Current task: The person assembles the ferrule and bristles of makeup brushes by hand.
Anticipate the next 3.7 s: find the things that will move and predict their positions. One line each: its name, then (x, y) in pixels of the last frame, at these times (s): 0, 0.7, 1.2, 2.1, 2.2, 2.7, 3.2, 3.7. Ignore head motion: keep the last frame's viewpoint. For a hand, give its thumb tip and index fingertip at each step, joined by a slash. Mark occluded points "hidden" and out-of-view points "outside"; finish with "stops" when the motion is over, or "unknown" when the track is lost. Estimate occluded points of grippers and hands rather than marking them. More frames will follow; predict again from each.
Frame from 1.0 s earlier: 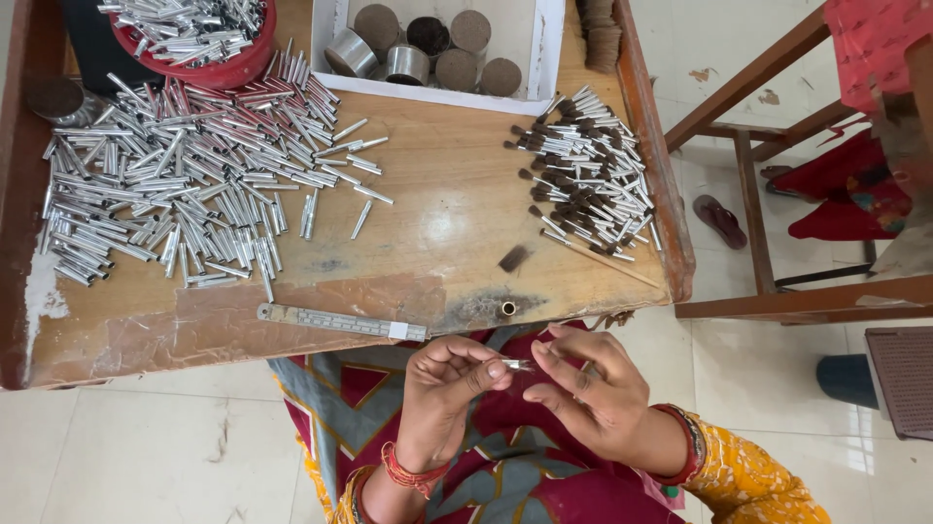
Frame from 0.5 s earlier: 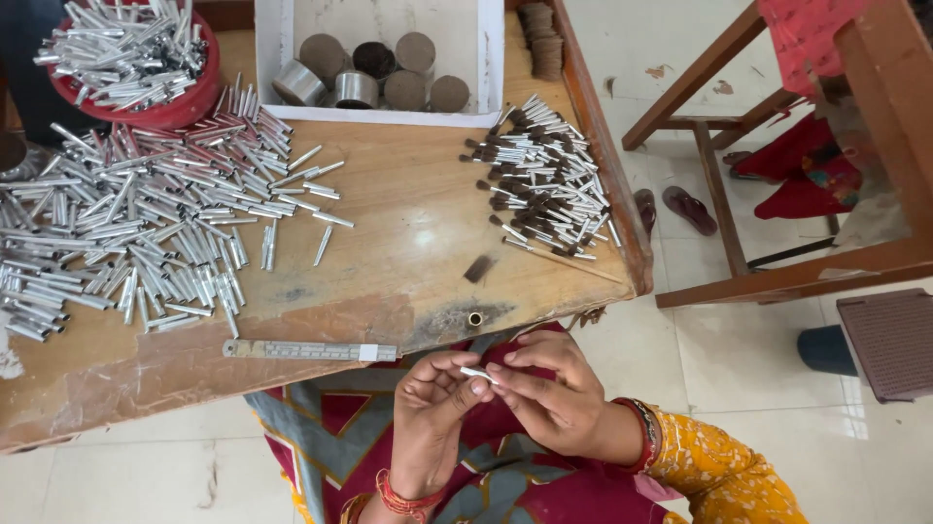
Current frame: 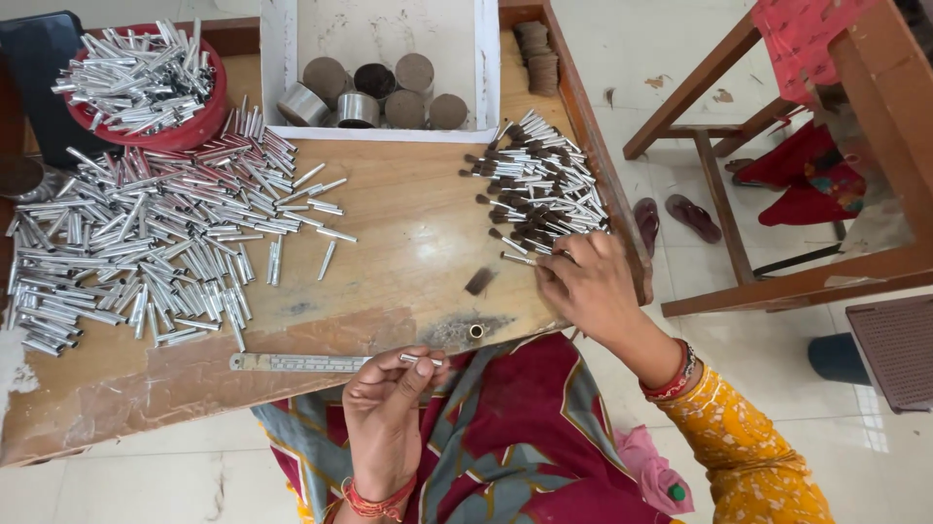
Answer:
silver ferrule with bristles: (421, 360) (441, 360) (429, 350) (472, 371) (474, 373) (479, 378) (466, 385) (422, 376)
thin wooden stick with metal tip: (545, 266) (504, 370) (516, 352) (549, 279) stops
left hand: (421, 366)/(419, 353) (441, 363)/(437, 358) (443, 366)/(432, 359) (482, 383)/(472, 371) (485, 384)/(475, 371) (485, 386)/(478, 372) (465, 425)/(471, 416) (371, 389)/(362, 363)
right hand: (542, 275)/(542, 263) (520, 380)/(492, 365) (530, 363)/(508, 351) (479, 365)/(478, 360) (480, 363)/(483, 361) (485, 366)/(490, 365) (476, 397)/(482, 393) (443, 387)/(423, 369)

